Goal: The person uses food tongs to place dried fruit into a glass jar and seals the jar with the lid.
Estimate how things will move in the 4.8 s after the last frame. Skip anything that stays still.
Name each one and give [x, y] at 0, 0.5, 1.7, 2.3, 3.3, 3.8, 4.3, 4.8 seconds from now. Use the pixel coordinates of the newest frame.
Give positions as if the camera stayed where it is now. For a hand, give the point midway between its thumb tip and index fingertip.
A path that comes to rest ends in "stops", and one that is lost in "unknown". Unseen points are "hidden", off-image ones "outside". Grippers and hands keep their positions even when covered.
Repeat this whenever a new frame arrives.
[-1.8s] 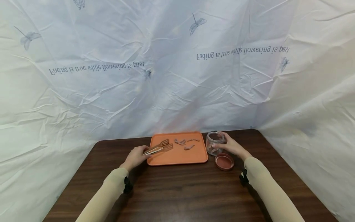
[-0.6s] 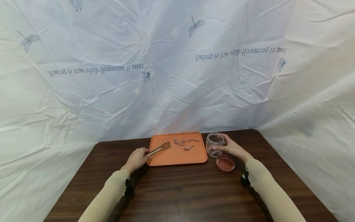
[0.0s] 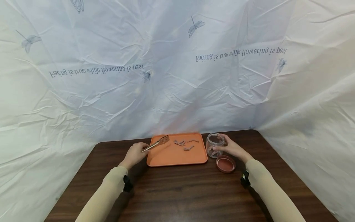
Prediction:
copper-coloured food tongs: [155, 145] [156, 137] [190, 128] [201, 136] [203, 139] [201, 138] [184, 138] [168, 142]
small dried fruit strip: [165, 140] [166, 132] [202, 123] [214, 134] hidden hidden hidden hidden
left hand: [150, 151] [150, 144] [186, 132] [197, 141] [199, 145] [198, 144] [181, 145] [166, 147]

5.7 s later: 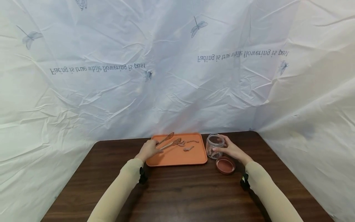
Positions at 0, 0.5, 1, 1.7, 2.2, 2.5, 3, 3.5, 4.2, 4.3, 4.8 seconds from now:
copper-coloured food tongs: [165, 144] [164, 145] [165, 147] [165, 146] [164, 145] [163, 142] [168, 139] [181, 133] [200, 137] [201, 138] [203, 140]
short curled dried fruit strip: hidden hidden hidden [176, 141] [176, 141] [176, 138] [179, 134] [193, 128] [212, 133] [214, 135] [216, 137]
left hand: [162, 149] [161, 152] [164, 155] [162, 153] [162, 152] [161, 149] [166, 145] [178, 139] [197, 142] [198, 143] [199, 145]

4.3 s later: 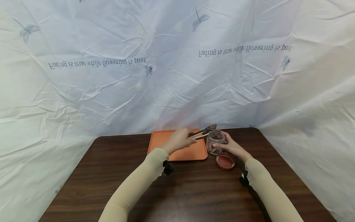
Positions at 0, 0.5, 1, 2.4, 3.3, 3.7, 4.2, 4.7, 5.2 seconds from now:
copper-coloured food tongs: [201, 134] [203, 135] [202, 135] [175, 131] [166, 138] [169, 142] stops
left hand: [199, 139] [200, 141] [200, 141] [173, 136] [164, 146] [167, 149] [167, 150] [167, 150] [166, 148]

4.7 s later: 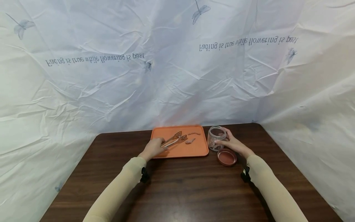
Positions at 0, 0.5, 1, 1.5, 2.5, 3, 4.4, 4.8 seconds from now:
copper-coloured food tongs: [171, 141] [169, 140] [167, 137] [170, 140] [170, 141] [169, 142] [174, 121] [182, 121]
looped dried fruit strip: [183, 138] [183, 137] [183, 138] [183, 138] [181, 137] [181, 137] [190, 114] [199, 114]
left hand: [168, 148] [166, 145] [165, 142] [167, 146] [167, 148] [166, 148] [172, 126] [180, 125]

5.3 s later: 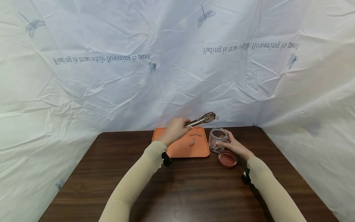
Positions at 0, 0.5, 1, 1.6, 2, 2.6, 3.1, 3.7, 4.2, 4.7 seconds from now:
copper-coloured food tongs: [197, 121] [203, 128] [203, 132] [202, 131] [199, 126] [190, 129] [188, 136] stops
looped dried fruit strip: [215, 117] [219, 126] [219, 130] hidden hidden hidden hidden hidden hidden hidden
left hand: [194, 126] [200, 132] [201, 136] [200, 135] [196, 131] [189, 133] [185, 141] stops

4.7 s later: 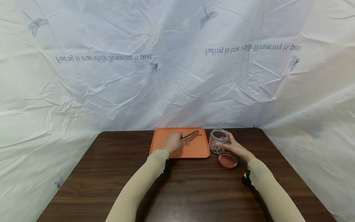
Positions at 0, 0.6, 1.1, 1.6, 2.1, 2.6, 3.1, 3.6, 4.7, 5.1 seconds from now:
copper-coloured food tongs: [186, 138] [186, 136] [183, 128] [181, 121] [180, 130] [178, 140] [177, 145] [176, 145] [174, 130] [179, 124]
dried fruit strip with thick end: [189, 142] [189, 142] [189, 142] [189, 142] [189, 142] [189, 142] [189, 142] [190, 140] [191, 125] [198, 120]
long thin dried fruit strip: [196, 134] [196, 133] [195, 124] [190, 133] stops
left hand: [184, 143] [184, 141] [182, 132] [180, 124] [178, 135] [174, 145] [173, 150] [172, 150] [172, 135] [177, 128]

